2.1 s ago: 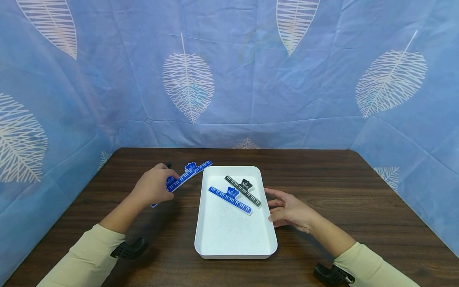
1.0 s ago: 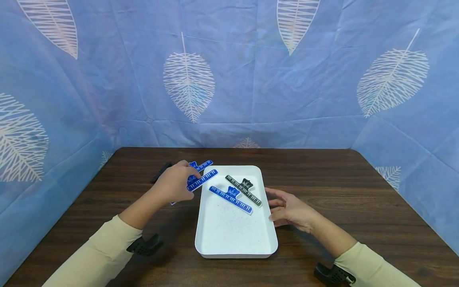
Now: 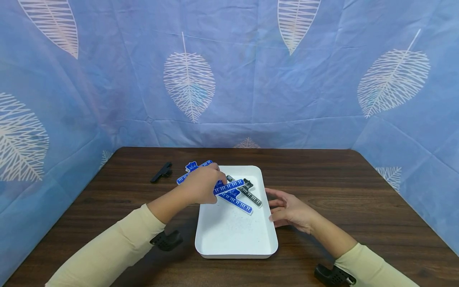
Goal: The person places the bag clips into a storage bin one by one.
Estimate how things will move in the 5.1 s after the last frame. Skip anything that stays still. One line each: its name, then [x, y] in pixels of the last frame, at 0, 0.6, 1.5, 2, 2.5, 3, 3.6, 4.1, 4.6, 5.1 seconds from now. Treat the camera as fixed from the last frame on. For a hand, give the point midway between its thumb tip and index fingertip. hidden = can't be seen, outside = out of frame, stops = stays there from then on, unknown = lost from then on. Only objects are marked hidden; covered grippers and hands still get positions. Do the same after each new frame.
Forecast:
blue piano-key clip: [219, 189] [235, 201] [238, 222] stops
left hand: [227, 193] [242, 207] [246, 227] [248, 219] [247, 199] [235, 188] [220, 177] [208, 168] [202, 168] [202, 169]

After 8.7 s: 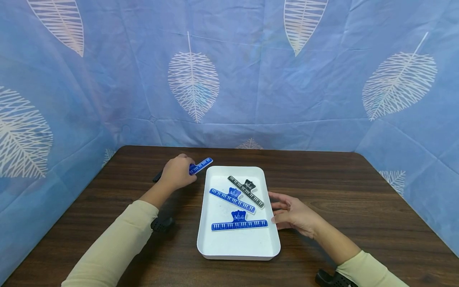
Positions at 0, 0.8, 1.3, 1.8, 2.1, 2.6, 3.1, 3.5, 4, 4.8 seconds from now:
blue piano-key clip: [194, 170] [198, 171] [202, 172] [206, 173] [209, 174] [215, 176] [221, 180] [226, 183] [233, 192] [237, 206]
left hand: [199, 170] [204, 171] [208, 173] [212, 173] [215, 174] [221, 177] [228, 181] [233, 184] [241, 194] [248, 201]

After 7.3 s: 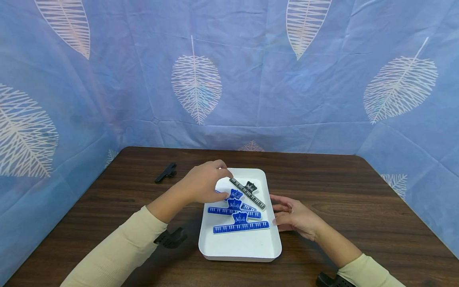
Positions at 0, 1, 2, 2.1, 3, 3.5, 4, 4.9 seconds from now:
left hand: [236, 187] [212, 180] [192, 180] [191, 180] [177, 175] stops

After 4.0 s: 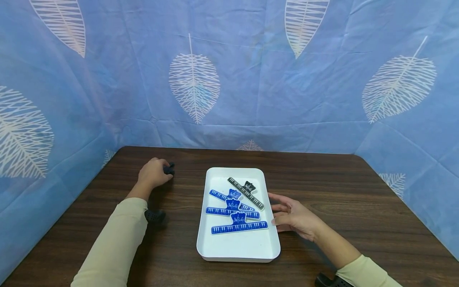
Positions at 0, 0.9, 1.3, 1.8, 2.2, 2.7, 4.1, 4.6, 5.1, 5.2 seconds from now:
plain black clip: [166, 171] [168, 170] [168, 171] [168, 172] [169, 172] [171, 174] [186, 176] [196, 175] [208, 175] [211, 176]
left hand: [175, 171] [177, 173] [176, 173] [176, 174] [177, 174] [179, 176] [197, 177] [206, 177] [218, 178] [220, 178]

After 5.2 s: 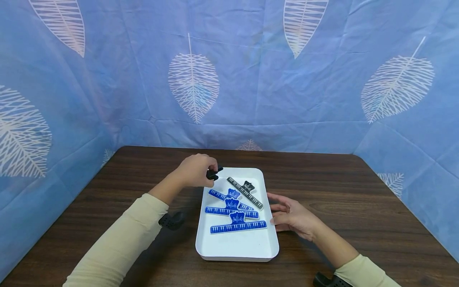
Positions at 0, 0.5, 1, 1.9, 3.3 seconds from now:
plain black clip: [210, 175] [219, 177] [225, 179] [227, 185] [223, 186]
left hand: [219, 178] [228, 180] [233, 183] [235, 187] [230, 177]

